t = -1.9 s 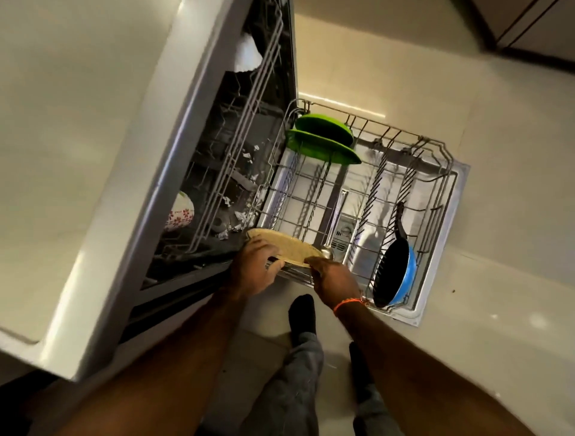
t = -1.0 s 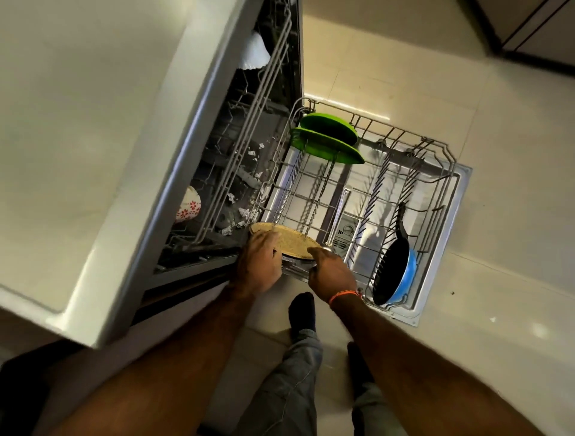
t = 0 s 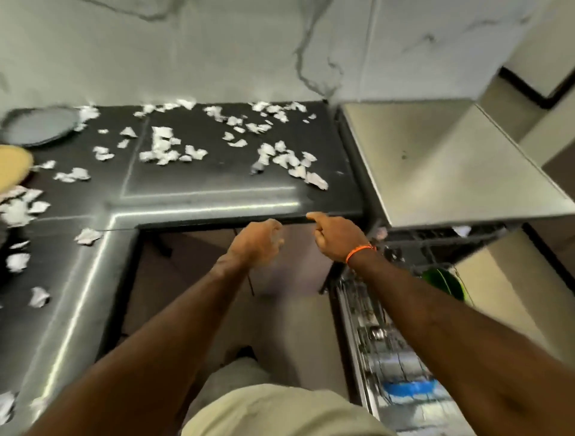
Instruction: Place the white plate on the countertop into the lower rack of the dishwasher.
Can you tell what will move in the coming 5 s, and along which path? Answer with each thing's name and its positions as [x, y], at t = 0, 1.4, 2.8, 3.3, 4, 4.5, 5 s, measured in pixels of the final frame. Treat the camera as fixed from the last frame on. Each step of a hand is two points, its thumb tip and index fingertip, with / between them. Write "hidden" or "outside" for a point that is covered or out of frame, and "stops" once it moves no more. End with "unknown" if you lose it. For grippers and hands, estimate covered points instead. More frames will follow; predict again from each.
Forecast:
small yellow plate: [7, 167] outside [31, 144] [169, 171] [420, 267] [439, 275] [412, 283]
left hand: [282, 241]/[280, 228] [2, 187]/outside [45, 186]/[51, 165] [161, 196]/[166, 178] [369, 267]/[369, 256] [404, 292]/[406, 282] [382, 295]/[385, 290]
right hand: [316, 234]/[307, 217] [19, 160]/[27, 154] [113, 144]/[117, 147] [229, 191]/[225, 185] [388, 290]/[387, 274] [411, 312]/[411, 302] [394, 313]/[394, 304]

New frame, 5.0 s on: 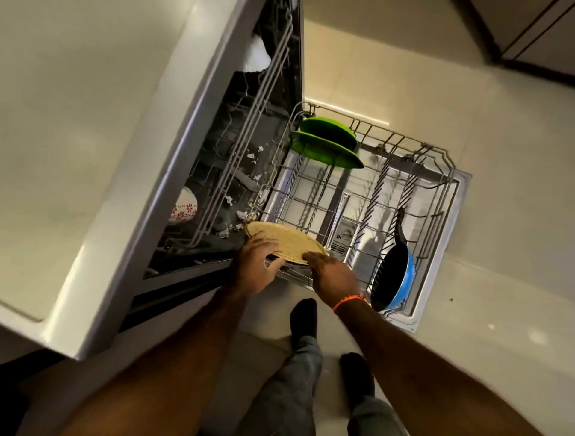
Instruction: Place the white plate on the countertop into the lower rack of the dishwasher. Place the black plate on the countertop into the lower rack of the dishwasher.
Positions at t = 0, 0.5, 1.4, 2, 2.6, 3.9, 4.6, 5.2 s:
left hand: [281, 265]/[277, 250] [276, 255]/[277, 237] outside unknown
right hand: [314, 268]/[302, 253] [306, 260]/[300, 244] outside unknown

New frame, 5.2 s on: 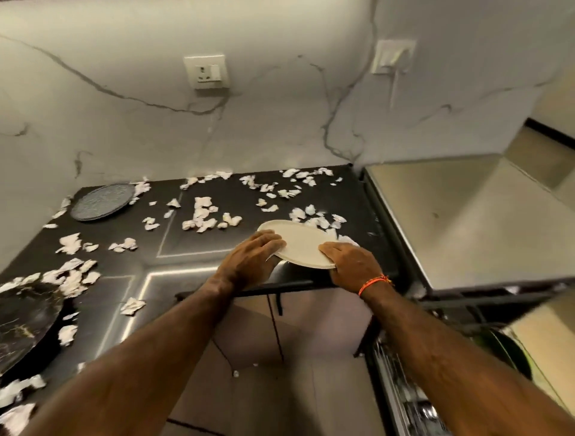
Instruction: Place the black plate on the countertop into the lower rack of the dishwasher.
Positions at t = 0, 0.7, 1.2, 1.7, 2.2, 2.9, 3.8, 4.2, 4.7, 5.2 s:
small white plate: [300, 244] [522, 374] [482, 374] [446, 361] [449, 363] [444, 371] stops
left hand: [278, 257]/[281, 243] [523, 372]/[507, 350] [492, 370]/[489, 360] [445, 359]/[448, 355] [453, 357]/[456, 349] [449, 328]/[446, 322] [144, 300]/[133, 285] [103, 262]/[84, 246] [95, 228]/[86, 211] [82, 211]/[70, 197]
right hand: [333, 269]/[323, 250] [558, 419]/[554, 400] [507, 409]/[500, 399] [463, 385]/[459, 381] [465, 386]/[469, 378] [472, 335]/[465, 323] [174, 255]/[165, 245] [142, 243]/[133, 232] [126, 208]/[114, 201] [108, 193]/[103, 191]

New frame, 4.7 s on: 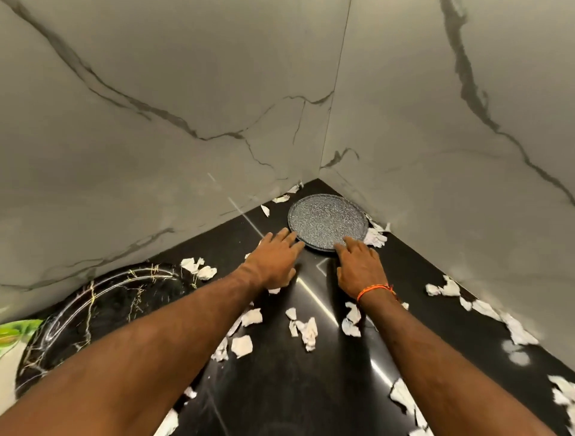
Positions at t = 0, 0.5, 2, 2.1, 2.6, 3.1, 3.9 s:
gray speckled plate: [328, 221] [327, 222] hidden hidden hidden hidden outside
left hand: [295, 270]/[302, 237] [300, 236]/[303, 210] unknown
right hand: [343, 268]/[337, 245] [342, 243]/[339, 234] unknown

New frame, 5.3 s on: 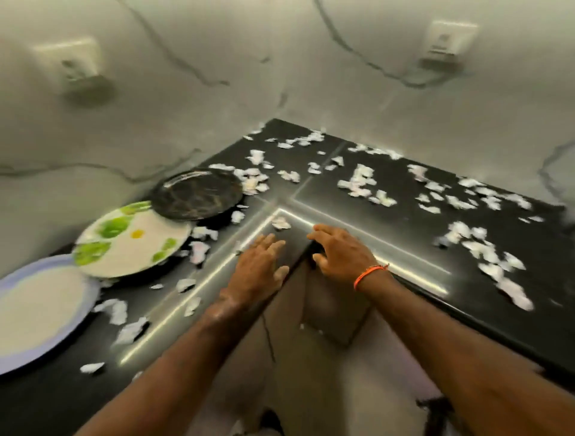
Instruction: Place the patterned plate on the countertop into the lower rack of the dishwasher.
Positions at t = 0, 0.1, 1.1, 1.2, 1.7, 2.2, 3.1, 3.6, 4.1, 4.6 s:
black marbled plate: [197, 194] [197, 194] [197, 181] [197, 177] [206, 169] [248, 181] outside outside hidden outside
left hand: [286, 269]/[281, 241] [250, 259]/[238, 234] [183, 232]/[166, 212] [181, 226]/[162, 202] [190, 202]/[194, 188] [212, 203]/[224, 183] [492, 290]/[508, 293] outside outside outside
right hand: [315, 255]/[308, 232] [277, 245]/[268, 223] [223, 207]/[213, 204] [225, 201]/[213, 196] [246, 189]/[232, 181] [286, 199]/[280, 193] outside outside unknown

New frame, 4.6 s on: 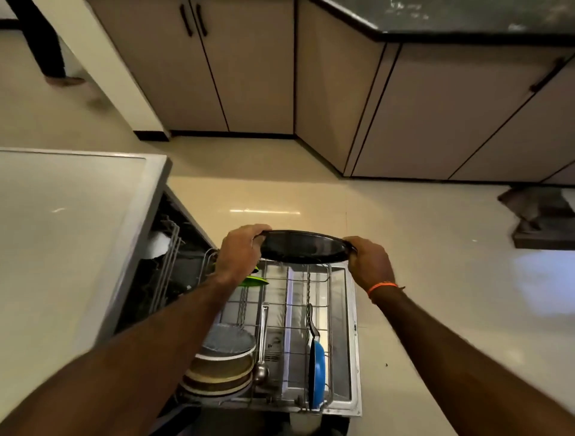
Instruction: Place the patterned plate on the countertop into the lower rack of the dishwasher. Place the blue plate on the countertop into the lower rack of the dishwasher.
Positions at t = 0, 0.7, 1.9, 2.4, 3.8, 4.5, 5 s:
black marbled plate: [304, 246] [298, 256] [296, 327] hidden hidden hidden hidden
left hand: [261, 238]/[269, 229] [272, 250]/[276, 241] outside outside unknown
right hand: [353, 253]/[342, 242] [332, 259]/[326, 258] [207, 398]/[200, 389] outside unknown

